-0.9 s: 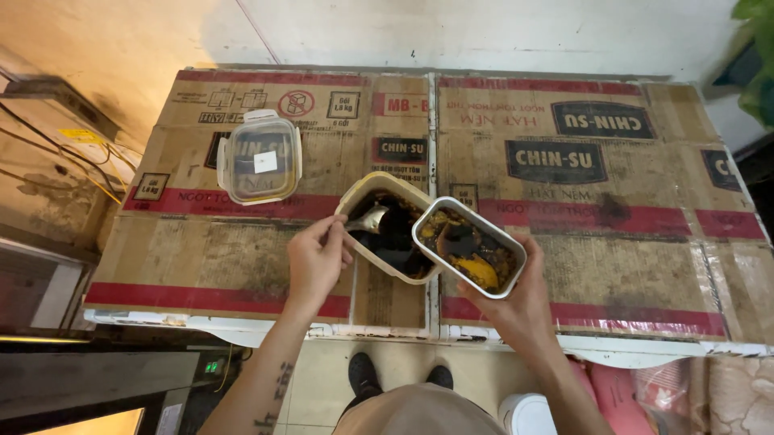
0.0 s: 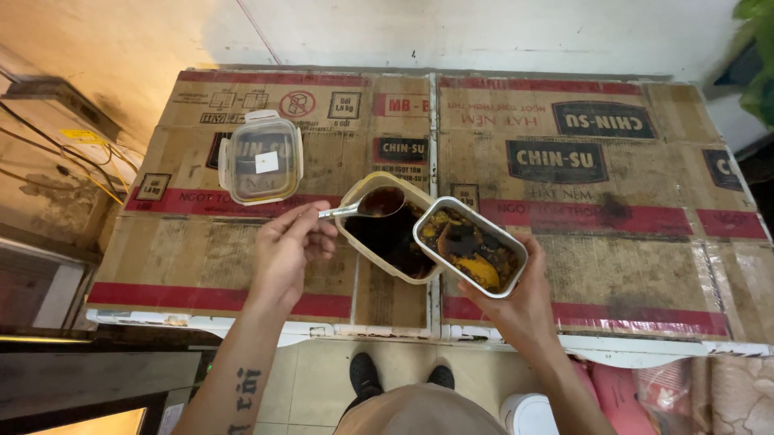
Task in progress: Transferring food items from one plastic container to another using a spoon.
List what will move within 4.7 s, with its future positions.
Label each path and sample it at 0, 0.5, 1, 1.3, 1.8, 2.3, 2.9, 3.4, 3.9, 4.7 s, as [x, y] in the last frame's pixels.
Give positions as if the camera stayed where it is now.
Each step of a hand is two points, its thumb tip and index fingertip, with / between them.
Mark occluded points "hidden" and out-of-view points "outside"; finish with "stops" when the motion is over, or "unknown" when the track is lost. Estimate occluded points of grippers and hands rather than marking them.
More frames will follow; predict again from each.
metal spoon: [358, 208] [413, 217] [447, 232] [393, 206] [369, 226] [379, 218] [372, 195] [422, 219] [450, 230] [423, 225]
left hand: [314, 212]/[325, 203] [378, 230]/[392, 219] [414, 282]/[431, 259] [360, 236]/[375, 231] [346, 226]/[355, 221] [339, 221]/[350, 215] [324, 195]/[337, 186] [391, 235]/[404, 218] [421, 288]/[433, 258] [413, 210]/[416, 212]

